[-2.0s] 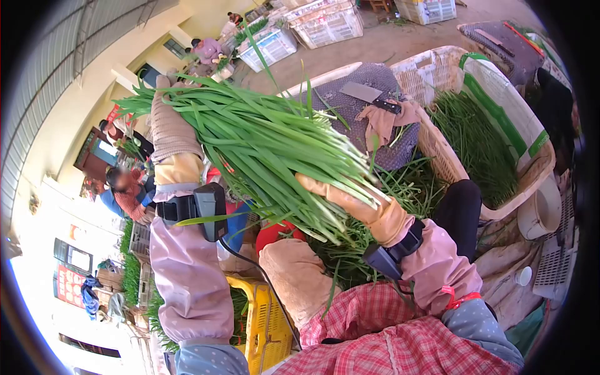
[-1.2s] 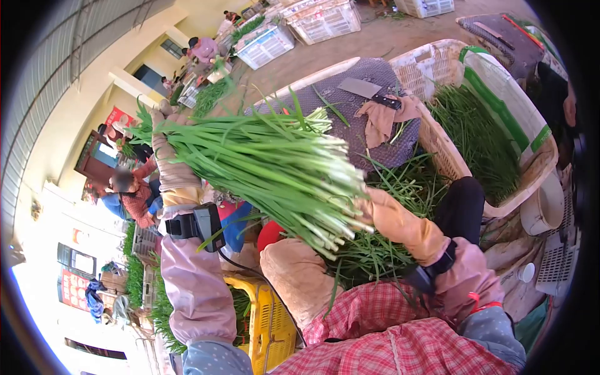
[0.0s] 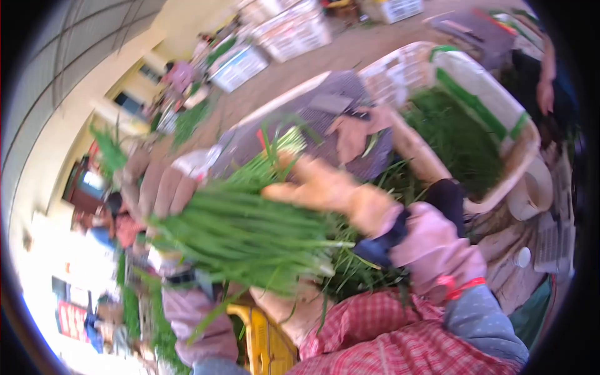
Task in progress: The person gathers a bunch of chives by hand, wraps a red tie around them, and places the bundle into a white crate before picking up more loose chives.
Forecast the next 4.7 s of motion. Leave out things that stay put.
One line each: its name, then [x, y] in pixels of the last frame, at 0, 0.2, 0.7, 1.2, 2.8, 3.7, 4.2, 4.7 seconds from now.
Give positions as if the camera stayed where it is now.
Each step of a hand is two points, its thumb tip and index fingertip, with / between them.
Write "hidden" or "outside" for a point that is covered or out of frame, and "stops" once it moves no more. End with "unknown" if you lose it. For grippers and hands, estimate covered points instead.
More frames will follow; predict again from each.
large bunch of green chives: [239, 232] [257, 245] [250, 238] [263, 217] [249, 175] [245, 171] [224, 179] [226, 182]
left hand: [115, 190]/[124, 180] [118, 213]/[123, 193] [111, 196]/[114, 183] [155, 137]/[167, 121] [162, 97]/[178, 89] [138, 111]/[152, 105] [125, 129]/[137, 120] [118, 134]/[131, 126]
right hand: [277, 192]/[278, 160] [312, 200]/[316, 196] [380, 230]/[378, 222] [347, 230]/[322, 217] [321, 212]/[309, 201] [315, 205]/[292, 194] [340, 259]/[331, 217] [327, 244]/[330, 234]

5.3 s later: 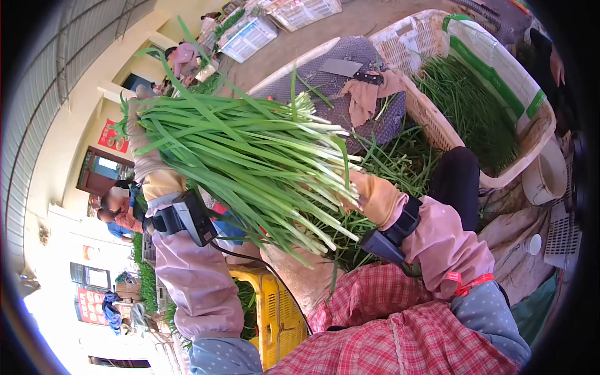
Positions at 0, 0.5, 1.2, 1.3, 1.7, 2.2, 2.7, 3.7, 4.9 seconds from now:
large bunch of green chives: [244, 155] [236, 160] [244, 159] [241, 159] [245, 161] [241, 171] [242, 177] [226, 194] [240, 120]
left hand: [128, 102]/[139, 91] [130, 119]/[145, 106] [137, 116]/[149, 109] [141, 110]/[155, 103] [137, 121]/[146, 108] [132, 135]/[141, 124] [134, 141]/[138, 121] [108, 175]/[106, 154] [136, 87]/[150, 79]
right hand: [331, 190]/[316, 171] [372, 223]/[369, 208] [361, 187]/[365, 168] [329, 196]/[332, 172] [362, 208]/[366, 195] [373, 212]/[377, 202] [303, 196]/[288, 191] [365, 183]/[368, 167] [323, 206]/[310, 182]

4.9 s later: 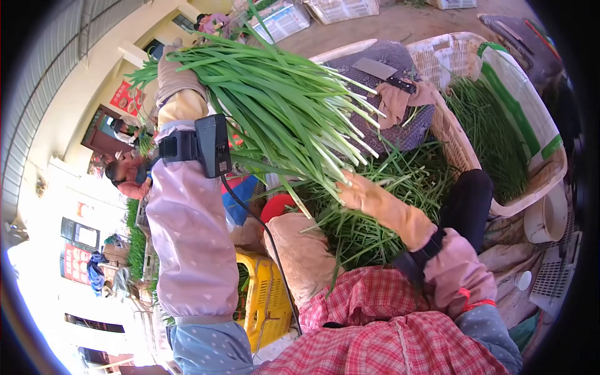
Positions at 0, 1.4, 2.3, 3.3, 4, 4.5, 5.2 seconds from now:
large bunch of green chives: [272, 98] [274, 96] [277, 108] [282, 115] [276, 120] [284, 122] [289, 142]
left hand: [170, 44]/[186, 39] [168, 35]/[186, 31] [169, 56]/[178, 47] [175, 67]/[185, 59] [174, 63]/[188, 59] [184, 58]/[201, 53] [202, 85]/[218, 83]
right hand: [346, 200]/[335, 174] [352, 208]/[352, 179] [396, 165]/[351, 135] [350, 166]/[331, 152] [351, 197]/[359, 197] [324, 178]/[333, 164] [376, 199]/[368, 198]

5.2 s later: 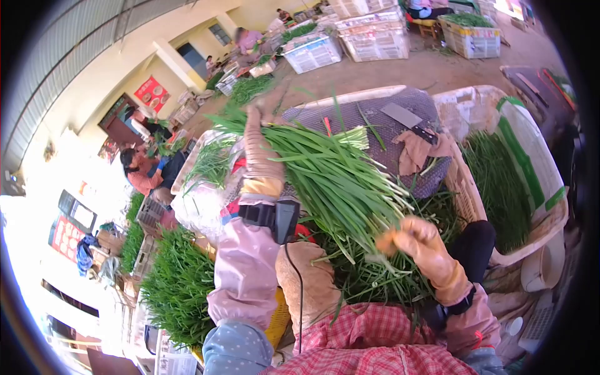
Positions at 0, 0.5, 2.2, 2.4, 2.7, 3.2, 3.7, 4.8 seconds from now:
large bunch of green chives: [323, 176] [337, 180] [309, 216] [292, 200] [280, 169] [298, 229] [291, 283] [347, 272]
left hand: [252, 105]/[267, 106] [287, 104]/[302, 104] [218, 118]/[231, 112] [213, 115]/[218, 118] [198, 102]/[209, 98] [217, 199]/[232, 205] [242, 343]/[245, 330] [348, 280]/[345, 253]
right hand: [396, 238]/[388, 237] [409, 230]/[405, 210] [362, 174]/[343, 181] [371, 244]/[357, 241] [352, 286]/[353, 273] [371, 237]/[334, 252] [345, 249]/[323, 251] [352, 254]/[348, 232]

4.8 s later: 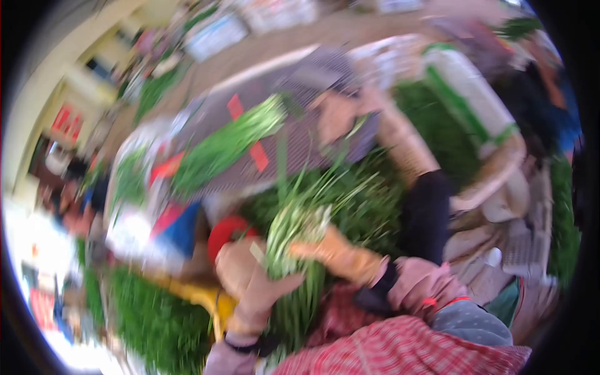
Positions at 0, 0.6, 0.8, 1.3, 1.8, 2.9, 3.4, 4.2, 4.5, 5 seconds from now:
large bunch of green chives: [295, 272] [313, 263] [310, 277] [299, 282] [279, 285] [286, 285] [233, 209] [226, 216] [206, 215] [283, 183]
left hand: [300, 279]/[286, 249] [275, 289]/[263, 279] [289, 305]/[282, 296] [292, 286]/[317, 273] [267, 289]/[288, 258] [279, 276]/[303, 267] [225, 200]/[249, 169] [192, 198]/[215, 170] [215, 237]/[211, 170] [318, 192]/[333, 184]
right hand: [293, 252]/[282, 226] [336, 223]/[316, 216] [341, 175]/[319, 182] [344, 107]/[335, 111] [285, 286]/[271, 251] [281, 270]/[273, 256] [205, 196]/[201, 159] [244, 137]/[261, 121] [279, 206]/[274, 261] [364, 164]/[358, 183]

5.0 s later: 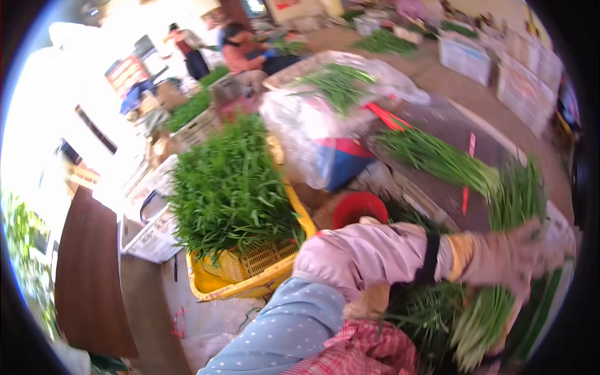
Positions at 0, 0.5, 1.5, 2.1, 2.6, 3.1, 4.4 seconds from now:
large bunch of green chives: [502, 258] [472, 258] [538, 184] [538, 174] [537, 181] [492, 252] [474, 260]
left hand: [509, 285]/[518, 290] [440, 250]/[447, 261] [519, 219]/[527, 181] [515, 221]/[520, 191] [525, 225]/[524, 206] [489, 241]/[488, 252] [468, 285]/[468, 294]
right hand: [492, 284]/[478, 290] [484, 272]/[470, 265] [530, 212]/[533, 186] [523, 207]/[525, 192] [523, 218]/[520, 201] [492, 269]/[488, 254] [469, 282]/[466, 279]

